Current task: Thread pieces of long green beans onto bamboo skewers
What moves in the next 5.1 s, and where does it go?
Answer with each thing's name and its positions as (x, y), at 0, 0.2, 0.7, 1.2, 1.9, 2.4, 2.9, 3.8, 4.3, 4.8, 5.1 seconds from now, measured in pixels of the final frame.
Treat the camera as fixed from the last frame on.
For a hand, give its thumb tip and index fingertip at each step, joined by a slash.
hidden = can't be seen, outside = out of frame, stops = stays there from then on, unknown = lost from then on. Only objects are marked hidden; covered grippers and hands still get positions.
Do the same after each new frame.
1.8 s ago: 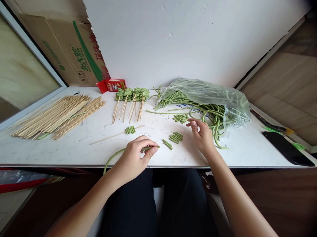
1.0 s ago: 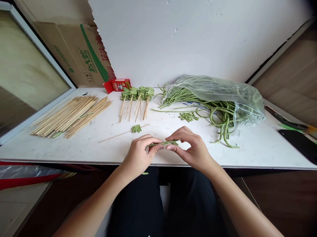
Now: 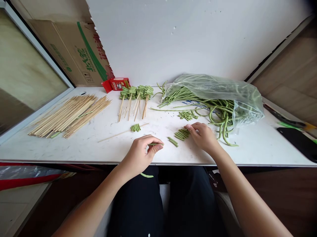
long green bean: (150, 145) (150, 145) (152, 147) (151, 146) (149, 149) (151, 148) (157, 146) (156, 152) (153, 168) (154, 156) (160, 150)
short green bean piece: hidden hidden hidden hidden (178, 138) (188, 132) (188, 132) (188, 132) hidden hidden hidden
short green bean piece: hidden hidden hidden hidden hidden hidden hidden (176, 144) (193, 128) (190, 130) (190, 130)
left hand: (162, 144)/(164, 145) (160, 143)/(165, 140) (163, 145)/(163, 136) (165, 145)/(166, 145) (165, 147)/(165, 151) (164, 146)/(167, 146) (165, 145)/(165, 137) (171, 152)/(171, 154) (171, 152)/(171, 155) (167, 147)/(169, 143) (170, 149)/(167, 141)
right hand: (187, 124)/(185, 129) (191, 121)/(186, 128) (171, 144)/(168, 134) (168, 145)/(166, 144) (175, 139)/(174, 138) (195, 120)/(188, 126) (168, 151)/(166, 140) (170, 149)/(171, 151) (191, 123)/(192, 126) (190, 124)/(185, 127) (168, 150)/(164, 146)

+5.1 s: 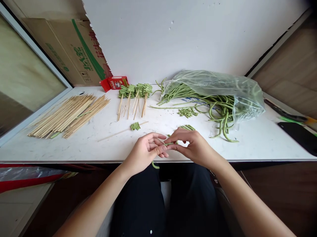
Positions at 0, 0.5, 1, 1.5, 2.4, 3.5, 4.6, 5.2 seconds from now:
long green bean: (159, 147) (160, 143) (157, 151) (154, 145) (164, 144) (152, 146) (161, 143) (164, 141)
short green bean piece: hidden hidden (173, 144) (193, 124) (192, 128) hidden hidden hidden
left hand: (170, 146)/(167, 139) (167, 144)/(167, 145) (170, 152)/(168, 160) (164, 142)/(167, 142) (168, 145)/(167, 136) (166, 143)/(167, 150) (166, 144)/(168, 137) (168, 145)/(167, 141)
right hand: (168, 147)/(164, 144) (168, 144)/(167, 141) (166, 148)/(169, 154) (188, 121)/(188, 124) (169, 147)/(166, 141) (177, 135)/(175, 135) (187, 123)/(185, 123) (168, 142)/(167, 141)

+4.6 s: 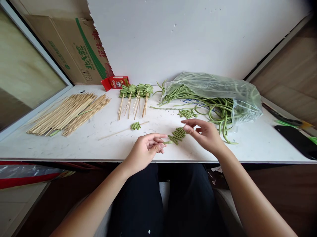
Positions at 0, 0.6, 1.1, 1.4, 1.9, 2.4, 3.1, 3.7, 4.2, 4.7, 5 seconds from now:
long green bean: (161, 143) (165, 141) (163, 144) (160, 149) (156, 148) (159, 145) (164, 141) (163, 144) (161, 142) (157, 141) (160, 144)
short green bean piece: hidden hidden hidden hidden (180, 137) (198, 129) stops
left hand: (166, 144)/(168, 137) (169, 145)/(167, 141) (170, 147)/(167, 147) (173, 153)/(165, 159) (167, 144)/(166, 152) (161, 135)/(161, 138) (165, 139)/(164, 138) (167, 144)/(166, 147) (166, 143)/(165, 143) (165, 143)/(162, 140) (165, 144)/(165, 147)
right hand: (187, 124)/(185, 124) (169, 142)/(168, 141) (170, 143)/(167, 145) (170, 147)/(167, 153) (175, 139)/(175, 139) (188, 124)/(188, 125) (165, 143)/(164, 141) (167, 141)/(167, 146) (164, 143)/(166, 144) (164, 141)/(164, 142) (167, 142)/(165, 146)

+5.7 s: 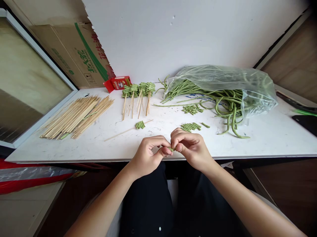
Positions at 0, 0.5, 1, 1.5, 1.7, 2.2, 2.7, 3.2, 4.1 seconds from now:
long green bean: (168, 149) (160, 138) (160, 137) (165, 137) (168, 131) (182, 119) (184, 117) (184, 116) (183, 118)
bamboo skewer with bean pieces: (134, 128) (134, 128) (134, 128) (134, 128) (133, 128) (134, 125) (156, 127) (160, 131) (160, 131)
small green bean tip: (174, 149) (198, 114) hidden hidden hidden hidden hidden hidden hidden
left hand: (174, 146)/(171, 155) (164, 135)/(167, 138) (164, 138)/(164, 129) (148, 135)/(147, 132) (125, 131)/(124, 130) (125, 129)/(126, 131) (144, 134)/(145, 136) (147, 139)/(148, 141) (148, 140)/(148, 140)
right hand: (174, 146)/(174, 149) (196, 114)/(198, 113) (178, 123)/(175, 121) (169, 135)/(162, 136) (171, 130)/(166, 130) (184, 120)/(179, 119) (186, 118)/(185, 117) (185, 117)/(184, 117) (182, 121)/(183, 118)

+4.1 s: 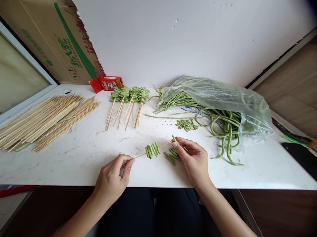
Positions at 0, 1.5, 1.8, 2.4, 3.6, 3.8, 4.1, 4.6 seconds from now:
bamboo skewer with bean pieces: (148, 152) (148, 154) (148, 153) (148, 154) (148, 156) (147, 156) (148, 157) (146, 160)
right hand: (174, 144)/(175, 138) (175, 143)/(175, 139) (175, 144)/(176, 139) (175, 143)/(175, 140) (173, 147)/(174, 143) (176, 144)/(173, 142) (175, 145)/(173, 146) (173, 149)/(172, 150)

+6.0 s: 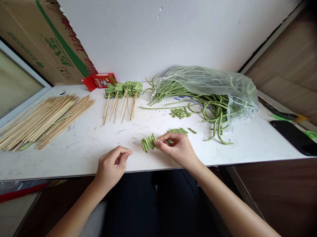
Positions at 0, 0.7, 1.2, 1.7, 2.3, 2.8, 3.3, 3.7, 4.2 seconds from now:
short green bean piece: (192, 130) (188, 126) (167, 127) (167, 126) (167, 127) (168, 127) (168, 129) (166, 131) (155, 138)
right hand: (156, 140)/(157, 143) (188, 128)/(188, 129) (169, 128)/(167, 128) (169, 128)/(167, 128) (169, 129)/(167, 129) (169, 130)/(168, 129) (168, 132)/(169, 131) (167, 133)/(168, 133) (156, 140)/(158, 142)

